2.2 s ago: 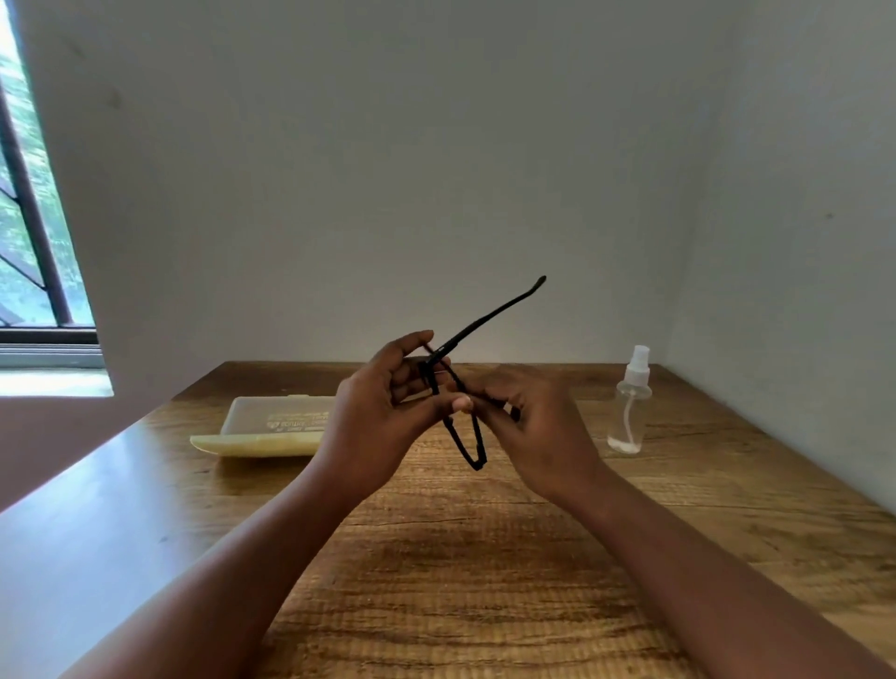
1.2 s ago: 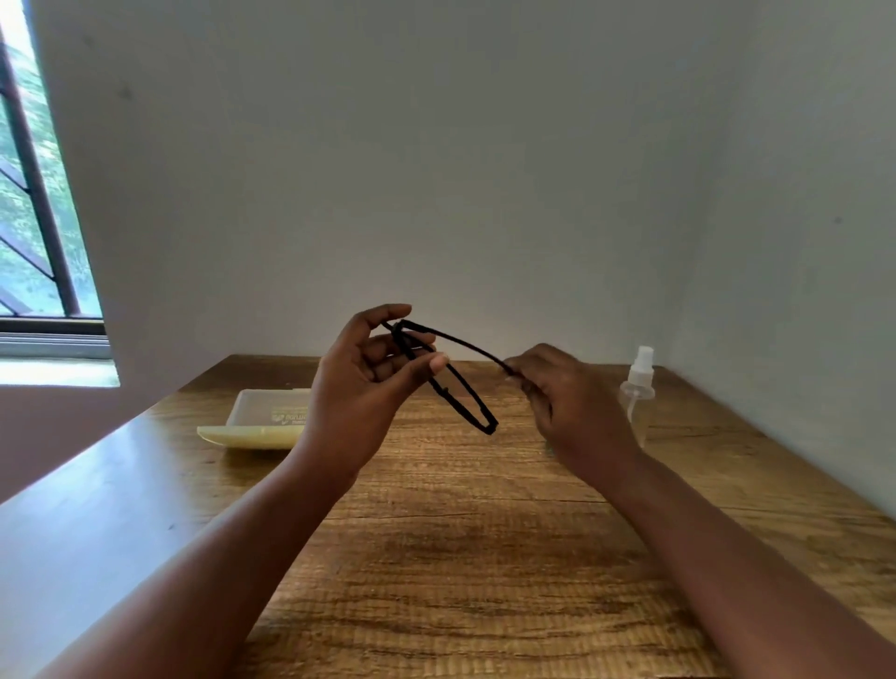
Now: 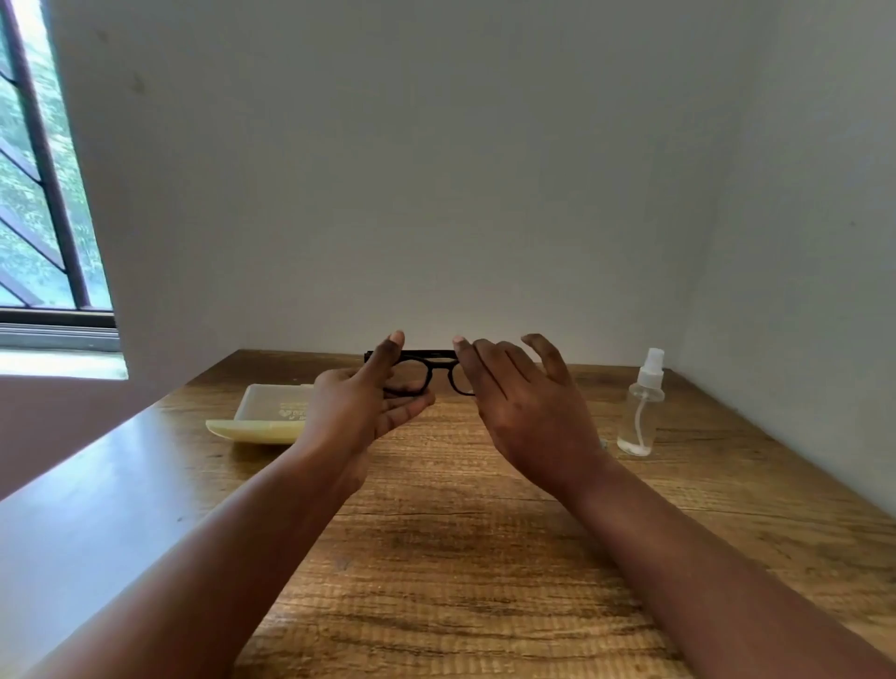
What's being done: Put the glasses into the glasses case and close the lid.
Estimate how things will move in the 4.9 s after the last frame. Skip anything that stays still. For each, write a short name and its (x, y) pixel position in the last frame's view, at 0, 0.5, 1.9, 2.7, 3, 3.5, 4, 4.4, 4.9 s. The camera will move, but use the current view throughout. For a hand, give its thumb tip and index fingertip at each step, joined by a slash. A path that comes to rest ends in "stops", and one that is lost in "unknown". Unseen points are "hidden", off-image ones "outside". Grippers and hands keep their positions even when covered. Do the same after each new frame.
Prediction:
black-framed glasses: (438, 370) (476, 368) (463, 422) (462, 440) (462, 440) (461, 440) (459, 442) (454, 439) (463, 426)
translucent yellow glasses case: (269, 414) (306, 415) (454, 433) (461, 429) (464, 427) (461, 427) stops
left hand: (399, 333)/(409, 364) (296, 366)/(257, 370) (399, 459)/(410, 416) (397, 465)/(417, 416) (393, 453)/(419, 407) (384, 439)/(415, 407) (389, 452)/(414, 416) (390, 436)/(408, 414) (402, 411)/(413, 413)
right hand: (488, 378)/(468, 334) (517, 401)/(501, 346) (495, 456)/(481, 405) (525, 420)/(519, 402) (536, 456)/(528, 428) (531, 460)/(525, 432) (530, 461)/(524, 435) (521, 445)/(517, 433) (581, 400)/(568, 391)

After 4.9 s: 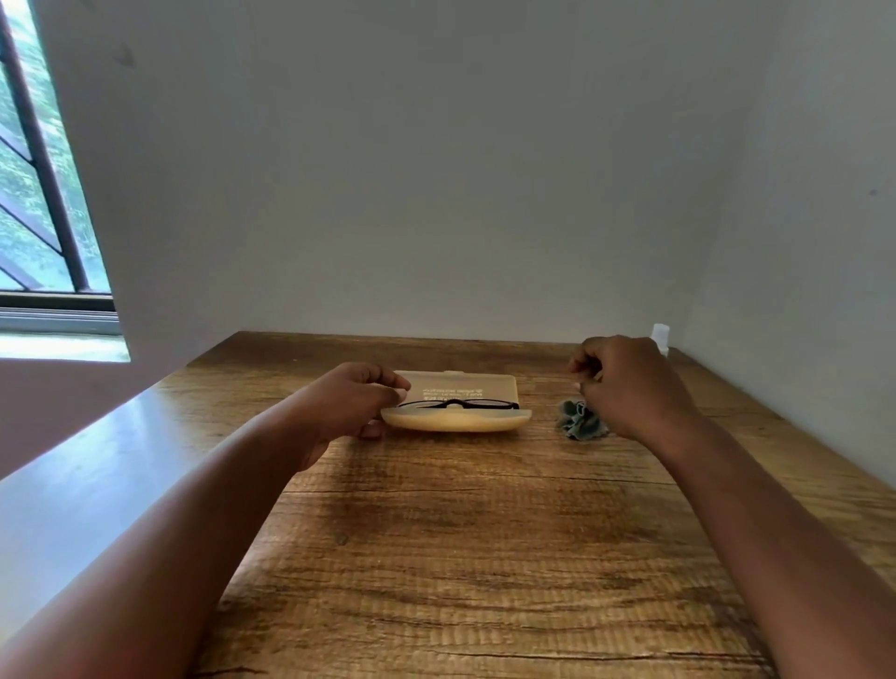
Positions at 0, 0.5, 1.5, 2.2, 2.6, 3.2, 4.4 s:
translucent yellow glasses case: (454, 405) (491, 409) stops
gray cleaning cloth: (581, 420) (580, 427) (547, 392) (498, 350) (488, 345) (544, 328) (530, 382)
left hand: (402, 390)/(413, 391) (482, 361)/(488, 348) (561, 348)/(549, 330) (500, 287)/(488, 305) (470, 291)/(470, 307) (513, 306)/(500, 328) (516, 328)/(515, 314)
right hand: (583, 378)/(570, 369) (551, 415)/(557, 408) (552, 314)/(542, 314) (529, 327)/(538, 294) (507, 395)/(508, 316) (572, 290)/(560, 286) (562, 312)/(575, 302)

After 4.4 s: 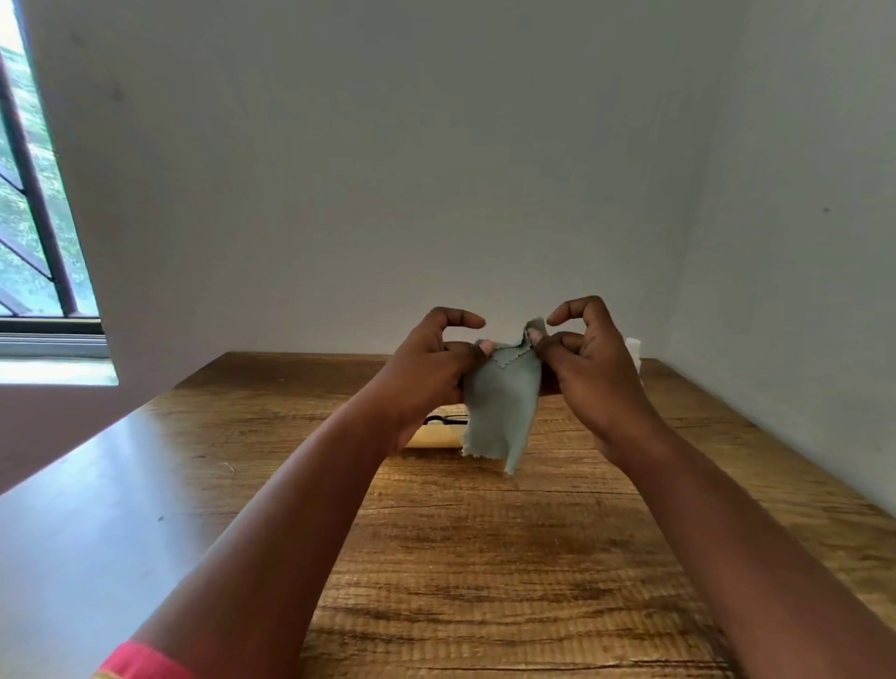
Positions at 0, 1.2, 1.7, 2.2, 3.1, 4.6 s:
gray cleaning cloth: (503, 398) (506, 381) (499, 383) (489, 368) (493, 375) (489, 368)
left hand: (490, 345)/(490, 331) (469, 353)/(481, 333) (459, 353)/(489, 352) (475, 368)/(474, 324) (458, 364)/(470, 360) (450, 371)/(467, 364)
right hand: (535, 329)/(547, 318) (533, 341)/(523, 332) (529, 350)/(511, 353) (511, 365)/(509, 340) (528, 355)/(515, 359) (527, 369)/(511, 366)

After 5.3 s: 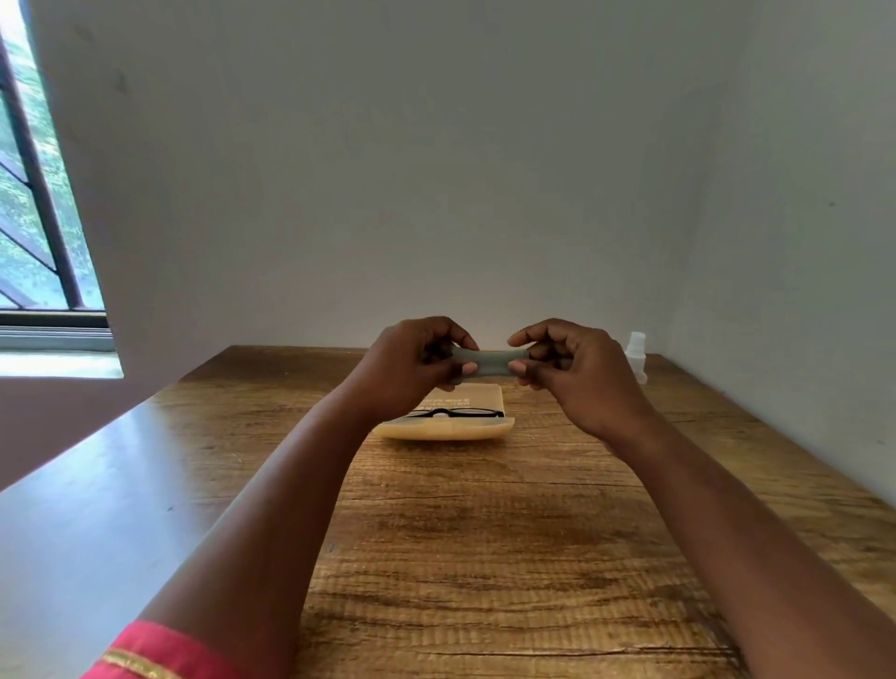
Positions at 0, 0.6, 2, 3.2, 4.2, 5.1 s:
gray cleaning cloth: (491, 363) (511, 365) (444, 417) (443, 420) hidden hidden
left hand: (471, 367)/(471, 350) (409, 367)/(394, 346) (390, 381)/(400, 361) (394, 382)/(403, 364) (439, 431)/(448, 392) (445, 429)/(457, 389)
right hand: (514, 367)/(512, 343) (536, 360)/(531, 359) (461, 404)/(464, 403) (461, 475)/(452, 358) (460, 422)/(458, 381) (464, 420)/(461, 388)

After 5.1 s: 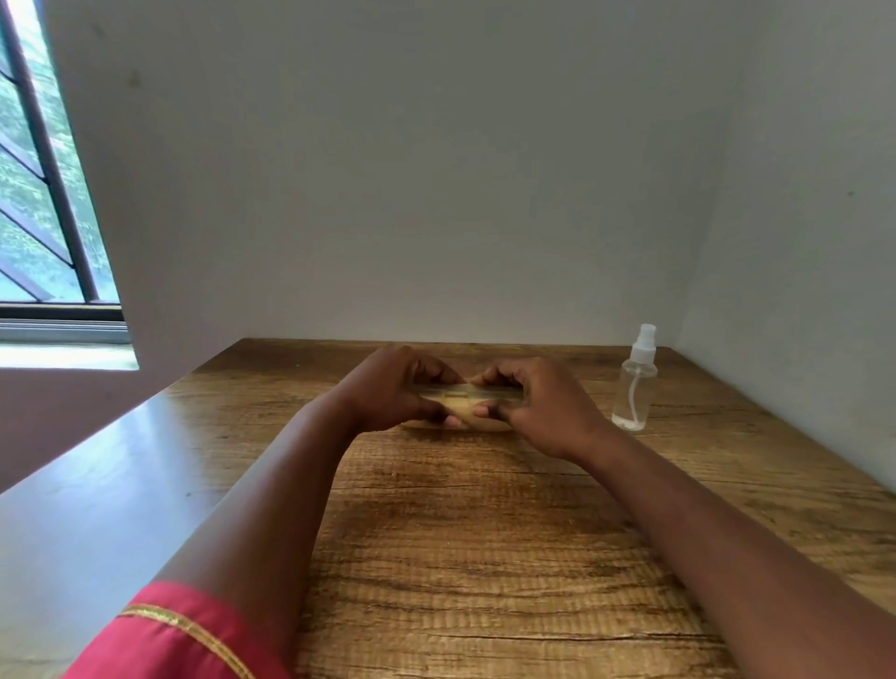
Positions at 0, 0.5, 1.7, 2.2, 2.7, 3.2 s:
translucent yellow glasses case: (463, 406) (472, 416) stops
small clear spray bottle: (636, 381) (636, 381) (566, 381) (554, 390) stops
left hand: (454, 421)/(466, 381) (464, 435)/(468, 389) (466, 441)/(481, 389) (465, 443)/(479, 388) (467, 443)/(480, 389) (475, 441)/(481, 386)
right hand: (473, 411)/(470, 380) (472, 443)/(480, 406) (547, 388)/(580, 313) (530, 403)/(563, 329) stops

